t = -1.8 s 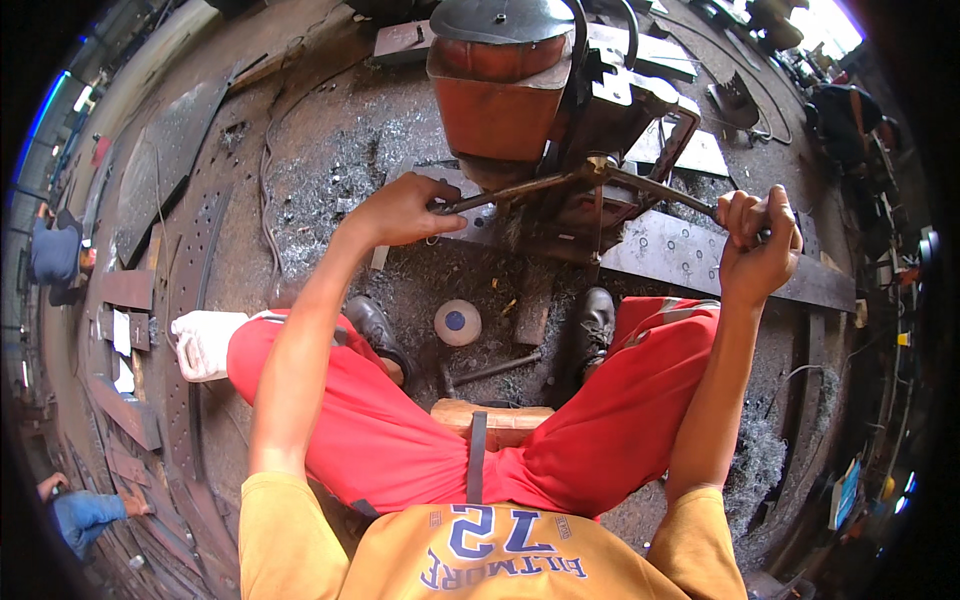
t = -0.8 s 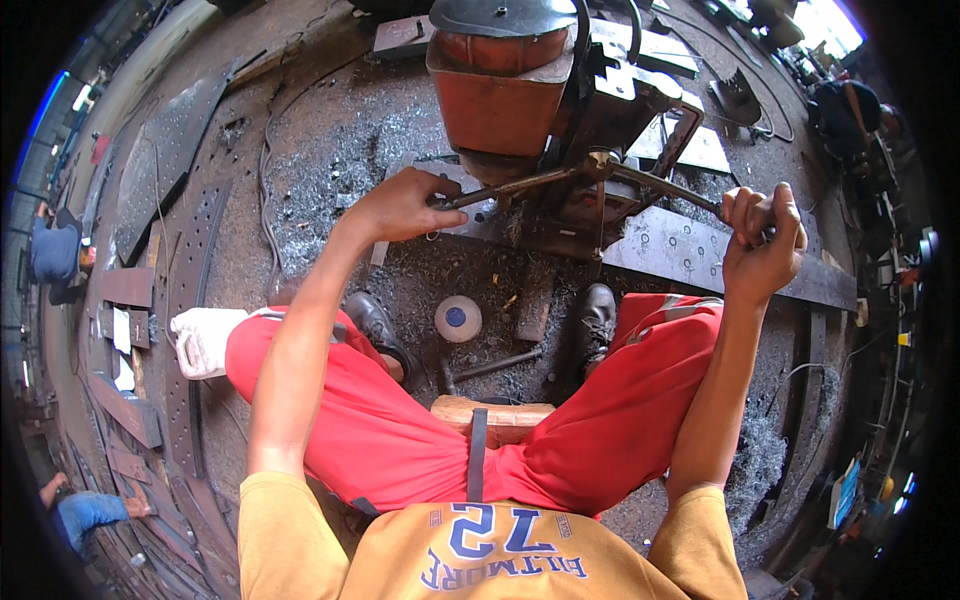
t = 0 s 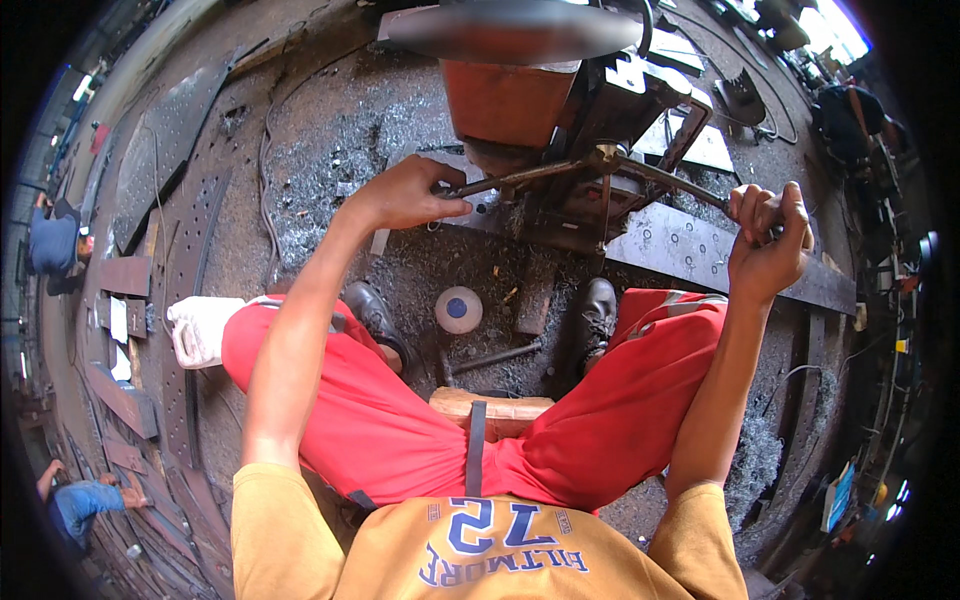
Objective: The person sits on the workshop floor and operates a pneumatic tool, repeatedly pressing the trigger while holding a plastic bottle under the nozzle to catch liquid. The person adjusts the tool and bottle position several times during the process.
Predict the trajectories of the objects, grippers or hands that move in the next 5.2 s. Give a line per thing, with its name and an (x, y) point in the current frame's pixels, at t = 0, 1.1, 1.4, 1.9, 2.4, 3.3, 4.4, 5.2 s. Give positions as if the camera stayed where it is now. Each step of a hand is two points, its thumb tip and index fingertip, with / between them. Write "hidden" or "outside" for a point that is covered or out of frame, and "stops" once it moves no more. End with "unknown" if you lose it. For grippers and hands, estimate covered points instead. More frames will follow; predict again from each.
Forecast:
left hand: (466, 209)/(455, 187) (466, 210)/(452, 185) (468, 210)/(454, 184) (464, 211)/(450, 186) (460, 211)/(444, 200) (436, 143)/(433, 136) (435, 165)/(430, 160) (427, 171)/(413, 195)
right hand: (793, 187)/(771, 232) (793, 187)/(771, 227) (794, 188)/(772, 227) (790, 187)/(769, 226) (766, 181)/(729, 210) (751, 243)/(737, 220) (615, 232)/(621, 232) (701, 244)/(708, 226)

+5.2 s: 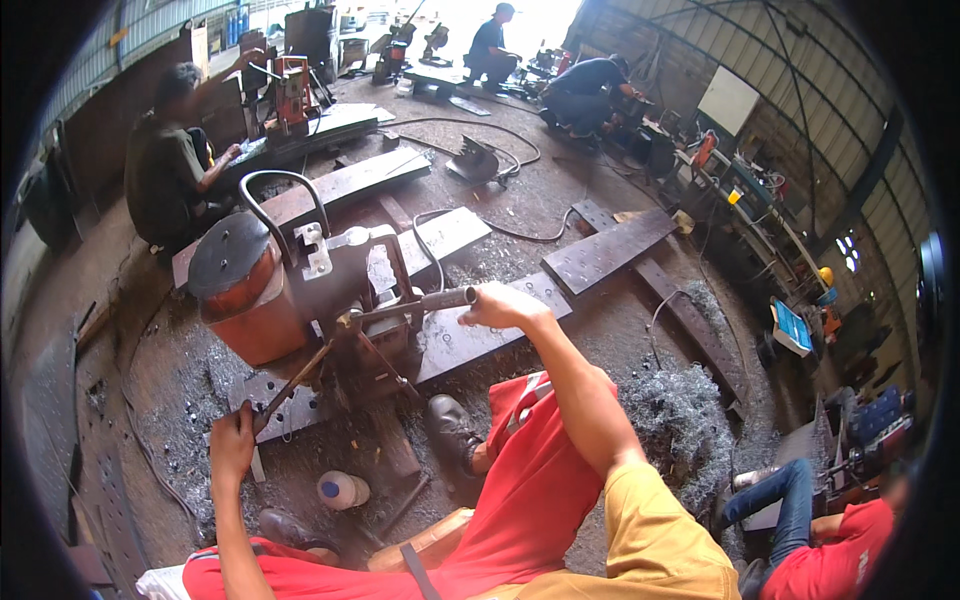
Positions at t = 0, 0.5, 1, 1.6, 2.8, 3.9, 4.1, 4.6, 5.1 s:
left hand: (245, 403)/(248, 424) (237, 407)/(242, 424) (246, 411)/(245, 424) (218, 425)/(216, 430) (296, 406)/(286, 405) (306, 391)/(296, 387) (307, 397)/(299, 390) (310, 388)/(298, 387) (305, 395)/(296, 387)
right hand: (461, 323)/(462, 304) (468, 322)/(467, 297) (460, 324)/(458, 297) (487, 293)/(487, 270) (407, 260)/(399, 259) (441, 230)/(430, 226) (435, 234)/(426, 232) (430, 243)/(423, 249) (410, 272)/(402, 262)

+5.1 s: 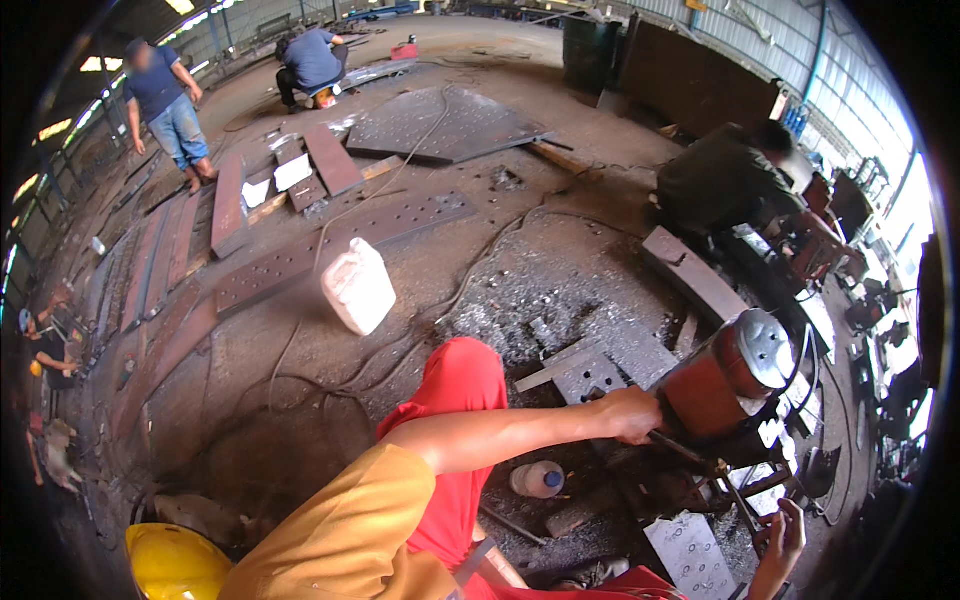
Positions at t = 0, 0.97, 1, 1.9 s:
three-spoke metal drill feed handle: (718, 469) (702, 460) (699, 460) (692, 443)
left hand: (639, 442)/(642, 430) (628, 441)/(623, 432) (622, 438)/(613, 428) (630, 429)/(621, 418)
right hand: (778, 517)/(781, 503) (768, 515)/(766, 507) (764, 512)/(761, 503) (761, 506)/(765, 496)

